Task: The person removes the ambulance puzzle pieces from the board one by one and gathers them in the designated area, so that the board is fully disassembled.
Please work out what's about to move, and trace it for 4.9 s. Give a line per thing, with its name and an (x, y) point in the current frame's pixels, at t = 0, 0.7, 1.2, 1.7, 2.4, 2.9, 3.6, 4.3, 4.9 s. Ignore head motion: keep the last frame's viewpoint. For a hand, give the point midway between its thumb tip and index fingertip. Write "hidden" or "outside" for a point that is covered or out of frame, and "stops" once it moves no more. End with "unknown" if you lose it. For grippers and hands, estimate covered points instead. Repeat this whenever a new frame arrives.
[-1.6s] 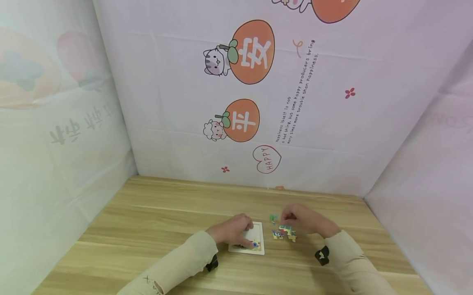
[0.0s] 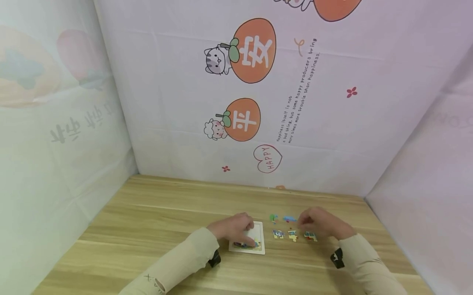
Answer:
yellow puzzle piece with blue and red stripe: hidden (237, 242) (237, 242) (239, 242) (239, 242) (255, 233) (282, 247) stops
left hand: (259, 237) (241, 237) (241, 240) (241, 240) (241, 241) (241, 240) (241, 240) (241, 240) (250, 242)
right hand: (304, 229) (253, 237) (245, 244) (244, 243) (241, 238) (260, 228) (287, 240) (283, 240) (259, 241)

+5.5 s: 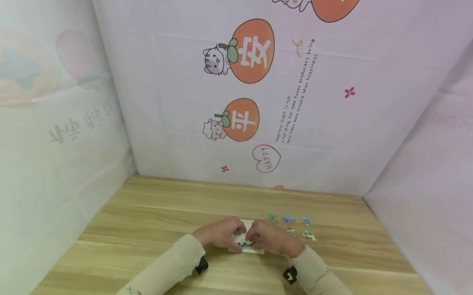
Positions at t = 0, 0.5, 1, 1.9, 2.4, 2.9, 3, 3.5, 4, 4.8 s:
yellow puzzle piece with blue wheel: (246, 244) (246, 244) (246, 241) (293, 243) (296, 250) stops
right hand: (254, 246) (254, 245) (253, 239) (301, 239) (302, 246) (298, 244) (294, 243) (268, 240) (259, 243) (261, 240)

